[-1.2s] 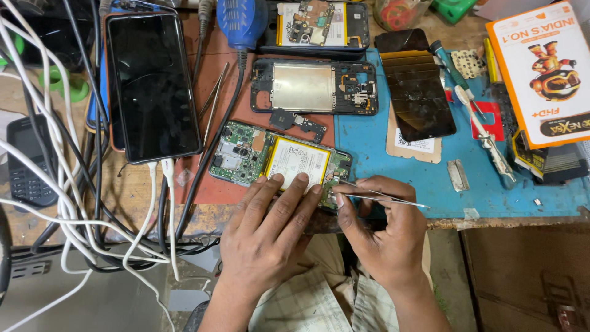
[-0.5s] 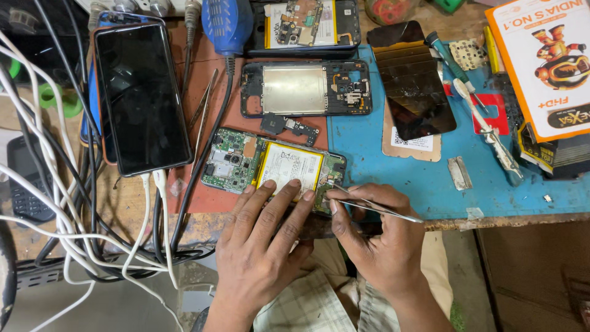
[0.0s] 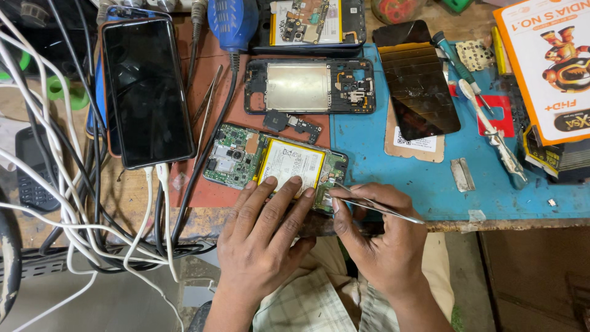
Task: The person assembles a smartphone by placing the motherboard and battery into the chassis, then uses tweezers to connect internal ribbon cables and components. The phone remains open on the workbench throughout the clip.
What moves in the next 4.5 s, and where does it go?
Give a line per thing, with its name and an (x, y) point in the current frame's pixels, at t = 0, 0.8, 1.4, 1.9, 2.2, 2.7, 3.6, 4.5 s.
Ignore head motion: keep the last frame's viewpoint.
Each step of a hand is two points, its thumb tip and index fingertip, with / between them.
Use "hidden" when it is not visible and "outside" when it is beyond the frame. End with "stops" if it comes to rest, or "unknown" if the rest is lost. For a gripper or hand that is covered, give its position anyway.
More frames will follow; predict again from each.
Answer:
white charging cable: (144, 223) (144, 223) (144, 223) (144, 223) (144, 223) (144, 223) (144, 223) (147, 162)
left hand: (308, 242)/(312, 191) (313, 242)/(316, 190) (315, 243)/(315, 190) (317, 244)/(316, 190) (317, 241)/(316, 190) (317, 241)/(316, 190) (184, 208)/(159, 202) (153, 164)/(131, 161)

